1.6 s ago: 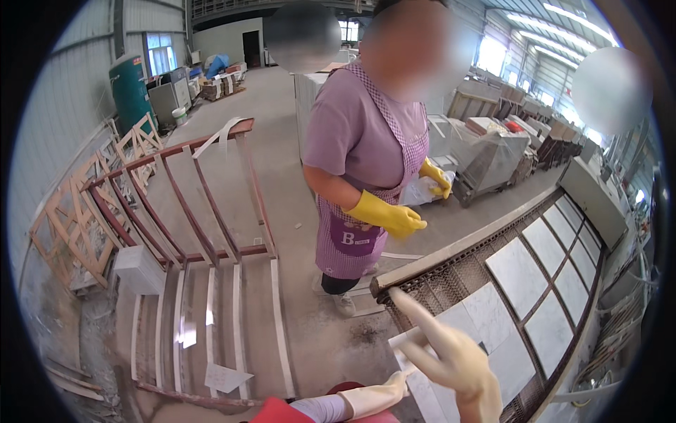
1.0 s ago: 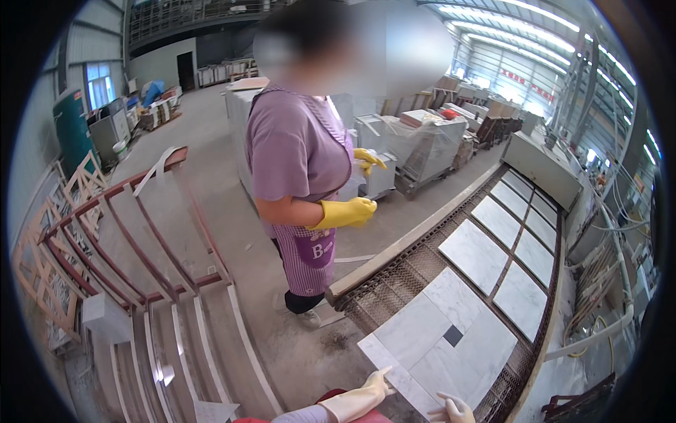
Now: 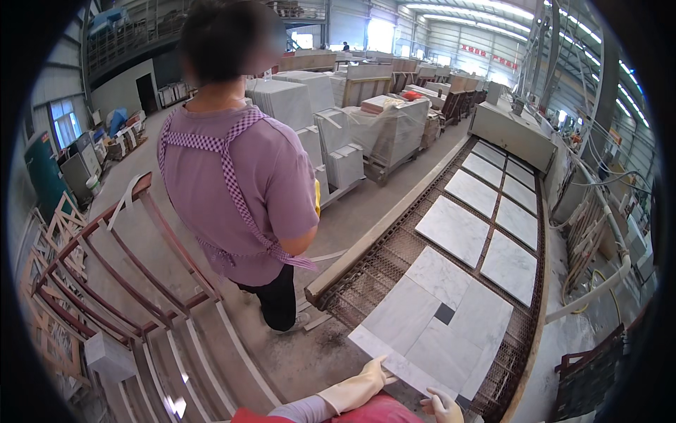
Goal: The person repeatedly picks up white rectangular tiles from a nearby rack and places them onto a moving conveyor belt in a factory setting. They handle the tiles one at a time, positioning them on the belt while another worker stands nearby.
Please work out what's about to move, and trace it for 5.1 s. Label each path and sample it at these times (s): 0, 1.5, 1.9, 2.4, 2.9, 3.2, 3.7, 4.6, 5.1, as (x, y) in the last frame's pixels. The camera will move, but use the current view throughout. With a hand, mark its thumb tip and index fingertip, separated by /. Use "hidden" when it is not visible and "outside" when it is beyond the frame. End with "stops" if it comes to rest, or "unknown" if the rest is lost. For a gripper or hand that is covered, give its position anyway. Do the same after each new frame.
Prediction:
left hand: (385, 355)/(392, 357) (381, 363)/(384, 372) (377, 361)/(379, 372) (361, 354)/(367, 363) (347, 357)/(356, 365) (339, 357)/(349, 364) (329, 352)/(340, 359) (354, 350)/(362, 356) (359, 324)/(355, 313)
right hand: (435, 399)/(431, 392) (424, 395)/(413, 388) (428, 394)/(415, 390) (427, 392)/(416, 389) (428, 389)/(420, 387) (429, 387)/(423, 387) (429, 383)/(417, 385) (402, 410)/(405, 402) (399, 419)/(402, 412)

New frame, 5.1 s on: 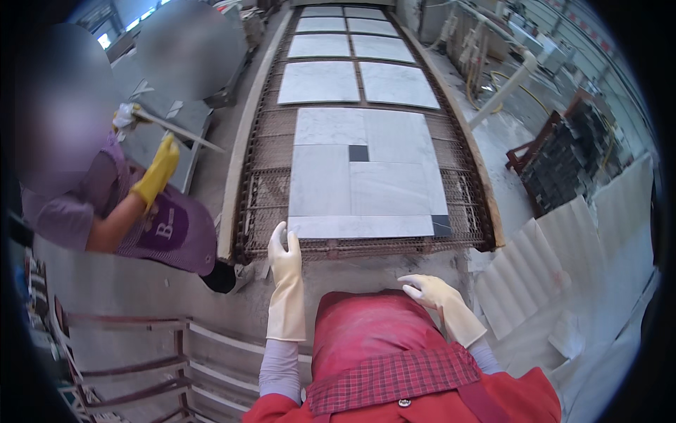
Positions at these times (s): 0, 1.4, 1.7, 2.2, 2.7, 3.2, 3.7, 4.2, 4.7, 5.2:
left hand: (291, 232)/(280, 224) (338, 257)/(334, 246) (335, 264)/(339, 270) (345, 275)/(355, 283) (367, 285)/(375, 292) (367, 284)/(372, 283) (373, 280)/(376, 277) (362, 294)/(367, 291) (320, 267)/(320, 261) (335, 288)/(326, 270)
right hand: (406, 288)/(402, 279) (399, 276)/(393, 268) (389, 267)/(382, 262) (377, 269)/(364, 264) (389, 266)/(378, 265) (387, 268)/(376, 265) (389, 266)/(375, 261) (381, 282)/(368, 280) (330, 333)/(334, 323) (332, 354)/(344, 354)

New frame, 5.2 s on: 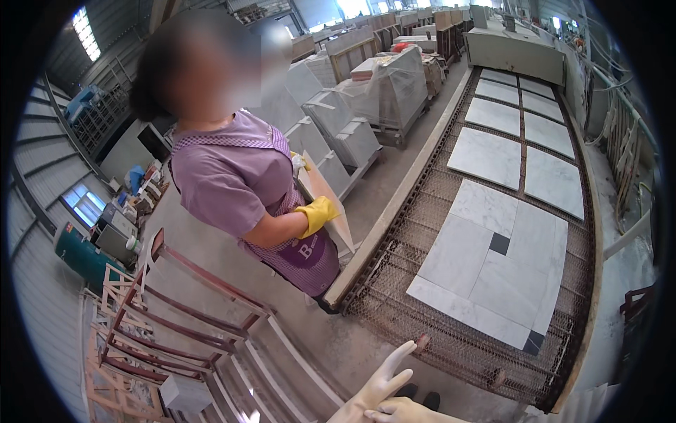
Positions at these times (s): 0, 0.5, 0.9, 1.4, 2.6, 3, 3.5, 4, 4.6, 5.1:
left hand: (411, 366)/(415, 346) (408, 369)/(420, 368) (406, 376)/(418, 378) (426, 378)/(435, 377) (417, 389)/(425, 382) (418, 389)/(427, 382) (412, 380)/(419, 375) (427, 378)/(434, 371) (426, 378)/(433, 378) (424, 386)/(430, 381)
right hand: (367, 413)/(376, 418) (386, 405)/(386, 414) (420, 390)/(411, 395) (438, 384)/(431, 385) (420, 397)/(413, 398) (425, 393)/(420, 393) (420, 390)/(417, 387) (441, 381)/(429, 382) (442, 383)/(431, 386) (441, 386)/(428, 389)

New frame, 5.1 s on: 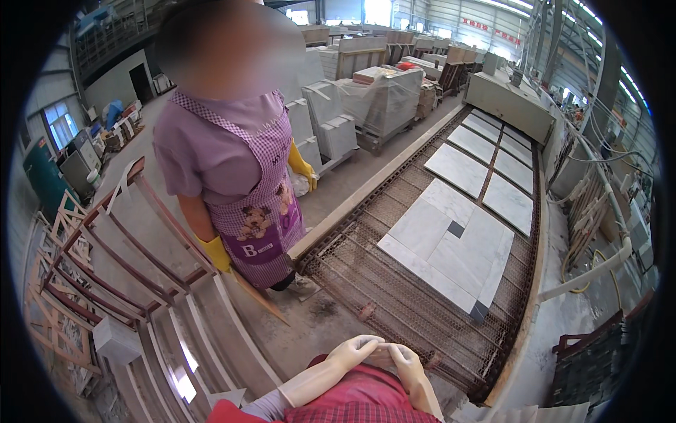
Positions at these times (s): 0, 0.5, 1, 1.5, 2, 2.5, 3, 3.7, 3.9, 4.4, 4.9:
left hand: (376, 342)/(381, 341) (368, 343)/(374, 340) (370, 344)/(374, 340) (372, 348)/(375, 344) (372, 347)/(372, 347) (373, 344)/(371, 344) (380, 352)/(377, 355) (398, 370)/(386, 372) stops
right hand: (392, 345)/(379, 348) (385, 348)/(371, 351) (380, 347)/(370, 348) (378, 348)/(370, 349) (379, 348)/(372, 349) (383, 348)/(377, 347) (395, 332)/(394, 321) (379, 315)/(380, 300) (376, 319)/(382, 298) (370, 321)/(366, 307) (375, 321)/(374, 307)

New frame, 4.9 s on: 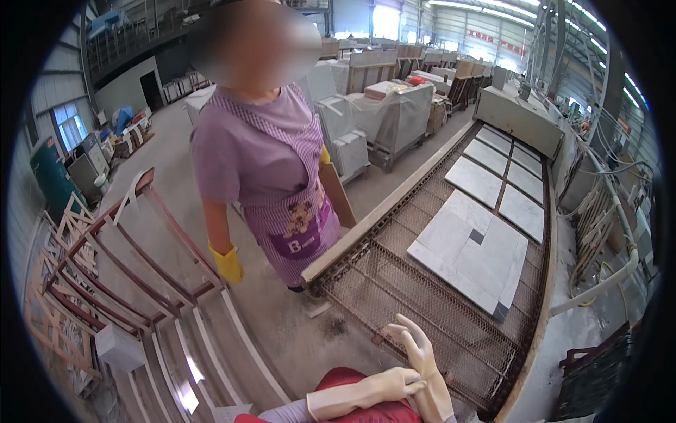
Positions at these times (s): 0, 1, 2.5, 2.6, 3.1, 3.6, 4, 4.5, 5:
left hand: (425, 384)/(414, 387) (472, 233)/(532, 118) (504, 327)/(515, 313) (505, 327)/(515, 313) (504, 303)/(502, 296) (408, 331)/(386, 334) (389, 335)/(368, 338) (98, 308)/(99, 310) (297, 381)/(290, 388)
right hand: (404, 331)/(400, 318) (430, 340)/(423, 331) (413, 347)/(409, 341) (413, 348)/(408, 342) (410, 351)/(406, 346) (407, 346)/(399, 338) (401, 345)/(392, 338) (431, 341)/(421, 333) (386, 350)/(375, 342)

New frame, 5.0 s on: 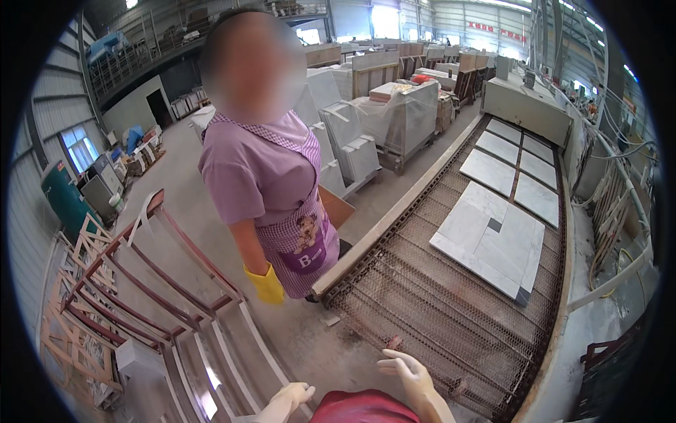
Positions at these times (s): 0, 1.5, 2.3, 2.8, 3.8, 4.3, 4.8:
left hand: (314, 389)/(307, 396) (320, 397)/(314, 402) (315, 402)/(308, 404) (321, 407)/(315, 411) outside outside outside
right hand: (398, 359)/(388, 352) (401, 364)/(391, 356) (398, 373)/(388, 364) (401, 379)/(391, 372) (412, 394)/(402, 390) (401, 407)/(393, 404) outside

